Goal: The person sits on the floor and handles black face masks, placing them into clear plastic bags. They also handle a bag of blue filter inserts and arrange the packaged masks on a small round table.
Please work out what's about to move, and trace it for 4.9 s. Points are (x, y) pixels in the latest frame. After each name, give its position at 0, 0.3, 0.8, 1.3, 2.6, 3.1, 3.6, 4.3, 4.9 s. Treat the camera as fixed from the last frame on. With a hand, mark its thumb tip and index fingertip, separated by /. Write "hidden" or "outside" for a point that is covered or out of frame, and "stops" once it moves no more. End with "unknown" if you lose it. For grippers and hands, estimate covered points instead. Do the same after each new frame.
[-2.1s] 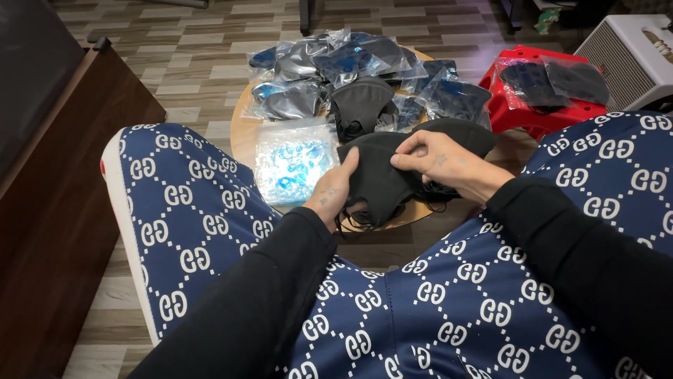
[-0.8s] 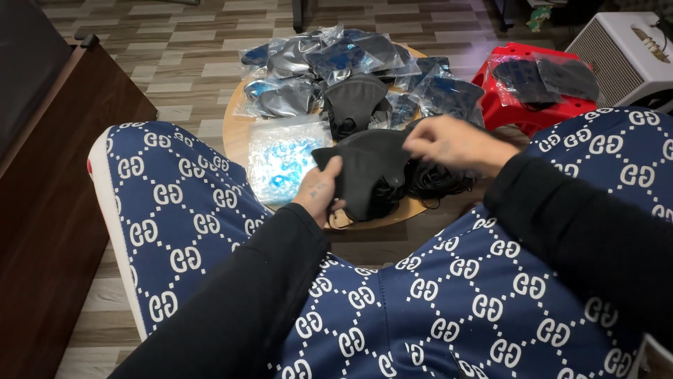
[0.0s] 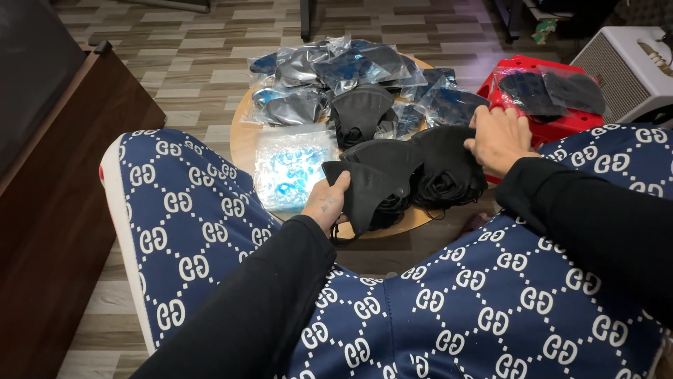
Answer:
stack of black face masks: (366, 194) (367, 189) (371, 190) (378, 187) (372, 183) (367, 191) (366, 192) (358, 183) (376, 193)
black face mask: (446, 154) (459, 144) (379, 184) (380, 185) hidden hidden hidden hidden hidden
black face mask: hidden hidden (467, 139) (467, 139) (467, 139) (467, 139) (452, 147) (398, 190) (393, 195)
left hand: (353, 166)/(349, 181) (347, 164)/(351, 173) (375, 158)/(374, 171) (360, 138)/(370, 164) (364, 162)/(365, 173) (351, 171)/(350, 184) (354, 171)/(350, 185) (364, 156)/(360, 172) (359, 137)/(370, 166)
right hand: (468, 144)/(477, 129) (485, 119)/(478, 118) (396, 167)/(402, 163) (396, 164)/(402, 160) (400, 155)/(400, 162) (455, 158)/(470, 129) (474, 132)/(478, 130) (399, 157)/(392, 170) (395, 168)/(398, 165)

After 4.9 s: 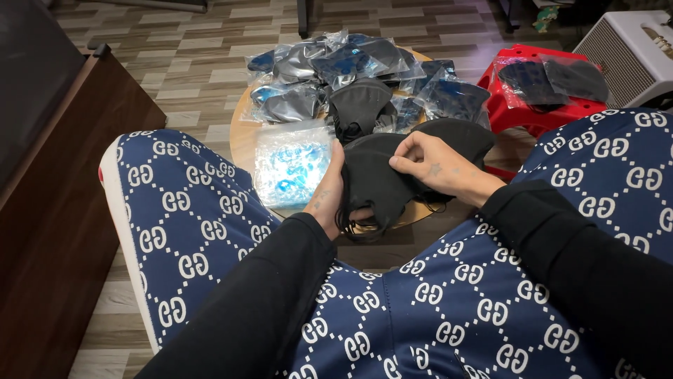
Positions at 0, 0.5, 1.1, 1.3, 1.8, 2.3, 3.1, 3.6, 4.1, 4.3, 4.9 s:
black face mask: (459, 139) (459, 139) (459, 139) (459, 139) (459, 139) (452, 149) (390, 194) (391, 198) hidden hidden hidden
left hand: (353, 131)/(366, 160) (339, 134)/(357, 129) (374, 155)/(381, 162) (365, 165)/(364, 177) (365, 172)/(361, 182) (363, 174)/(360, 184) (379, 166)/(370, 169) (373, 149)/(367, 172) (344, 141)/(365, 137) (342, 142)/(366, 141) (349, 170)/(349, 179)
right hand: (392, 162)/(396, 158) (395, 149)/(389, 165) (387, 152)/(386, 171) (397, 151)/(399, 161) (448, 151)/(460, 122) (458, 129)/(465, 120) (387, 173)/(391, 169) (393, 164)/(397, 161) (395, 154)/(390, 175) (394, 153)/(390, 171) (447, 136)/(452, 123)

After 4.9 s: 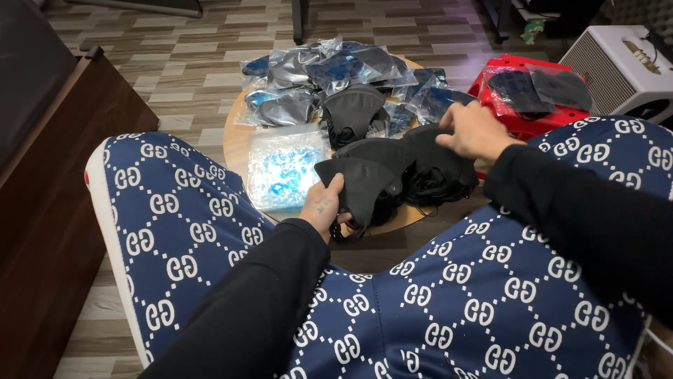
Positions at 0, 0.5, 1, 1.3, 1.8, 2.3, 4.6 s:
stack of black face masks: (357, 187) (361, 189) (360, 187) (355, 183) (365, 193) (374, 185) (393, 168)
black face mask: (435, 152) (435, 152) (441, 136) (407, 173) (371, 180) (375, 180) hidden
left hand: (343, 171)/(342, 180) (349, 171)/(342, 178) (345, 168)/(338, 175) (345, 165)/(341, 173) (373, 160)/(371, 173) (352, 148)/(361, 165) outside/(391, 264)
right hand: (439, 140)/(444, 127) (451, 145)/(464, 122) (469, 109)/(467, 103) (416, 150)/(408, 153) (389, 166)/(396, 163) (387, 155)/(387, 171) (413, 133)/(415, 153)

